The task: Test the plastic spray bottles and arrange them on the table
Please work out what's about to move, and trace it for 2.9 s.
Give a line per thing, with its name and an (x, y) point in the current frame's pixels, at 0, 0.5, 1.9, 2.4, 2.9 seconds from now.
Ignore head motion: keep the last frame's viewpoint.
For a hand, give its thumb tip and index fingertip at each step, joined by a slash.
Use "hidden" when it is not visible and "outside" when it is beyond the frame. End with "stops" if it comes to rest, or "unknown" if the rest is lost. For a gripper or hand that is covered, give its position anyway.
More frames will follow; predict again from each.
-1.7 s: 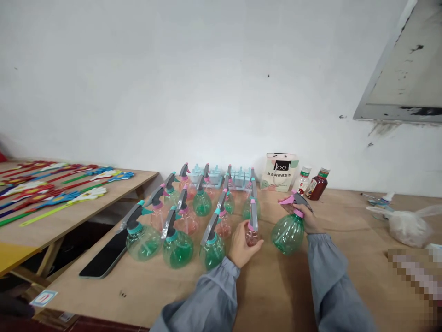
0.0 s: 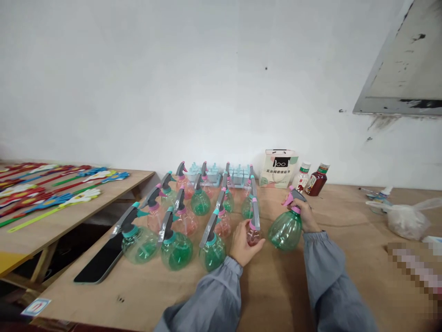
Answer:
green spray bottle with pink collar and gray trigger head: (287, 224) (287, 224) (334, 202) (331, 198) (331, 198)
small pink spray bottle with gray trigger head: (253, 229) (253, 229) (254, 228) (255, 230) (271, 240)
left hand: (261, 240)/(252, 221) (261, 241)/(252, 221) (262, 240)/(252, 221) (263, 243)/(253, 222) (275, 250)/(265, 225)
right hand: (289, 203)/(289, 204) (288, 201)/(285, 203) (322, 207)/(338, 206) (324, 207)/(343, 205) (268, 234)/(267, 211)

